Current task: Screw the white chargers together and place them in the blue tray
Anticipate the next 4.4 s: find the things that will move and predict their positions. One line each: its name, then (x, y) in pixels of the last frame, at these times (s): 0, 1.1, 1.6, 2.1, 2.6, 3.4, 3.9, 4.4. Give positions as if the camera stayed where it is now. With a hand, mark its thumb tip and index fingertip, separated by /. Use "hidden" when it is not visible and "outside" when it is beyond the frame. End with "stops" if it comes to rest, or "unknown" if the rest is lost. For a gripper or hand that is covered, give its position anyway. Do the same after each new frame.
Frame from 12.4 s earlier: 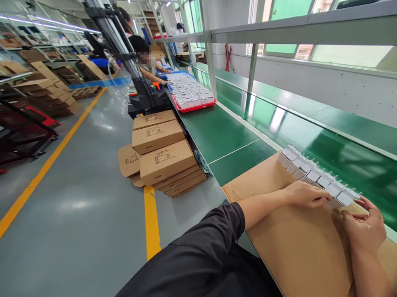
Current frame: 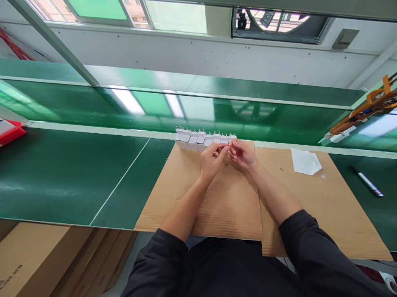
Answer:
small white charger box: (337, 137) (337, 137) (337, 137) (337, 137) (337, 137) (266, 128) (242, 166) (242, 166)
left hand: (228, 147)/(228, 147) (228, 148)/(230, 147) (229, 148)/(230, 147) (227, 148)/(230, 147) (228, 149)/(230, 147) (226, 148)/(230, 150) (247, 172)/(247, 158) (246, 172)/(245, 166)
right hand: (233, 142)/(230, 145) (231, 148)/(231, 148) (231, 148)/(231, 148) (230, 148)/(230, 148) (230, 148)/(229, 149) (266, 130)/(270, 126) (249, 171)/(245, 161) (251, 166)/(245, 162)

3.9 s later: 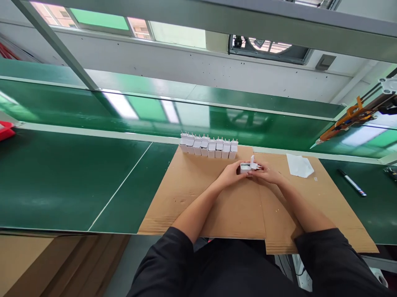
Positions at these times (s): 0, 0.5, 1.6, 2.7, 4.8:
small white charger box: (247, 167) (247, 168) (249, 169) (247, 168) (240, 150)
left hand: (248, 175)/(248, 162) (247, 175)/(246, 170) stops
right hand: (250, 174)/(246, 165) (253, 169)/(247, 165) (258, 172)/(249, 171) (254, 172)/(244, 168) (243, 160)/(239, 146)

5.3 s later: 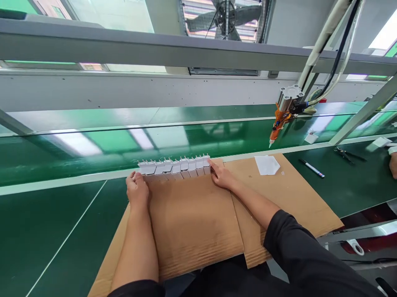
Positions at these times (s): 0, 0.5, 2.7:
left hand: (138, 174)/(136, 172) (184, 172)/(184, 167) outside
right hand: (214, 175)/(207, 161) (211, 168)/(214, 170) unknown

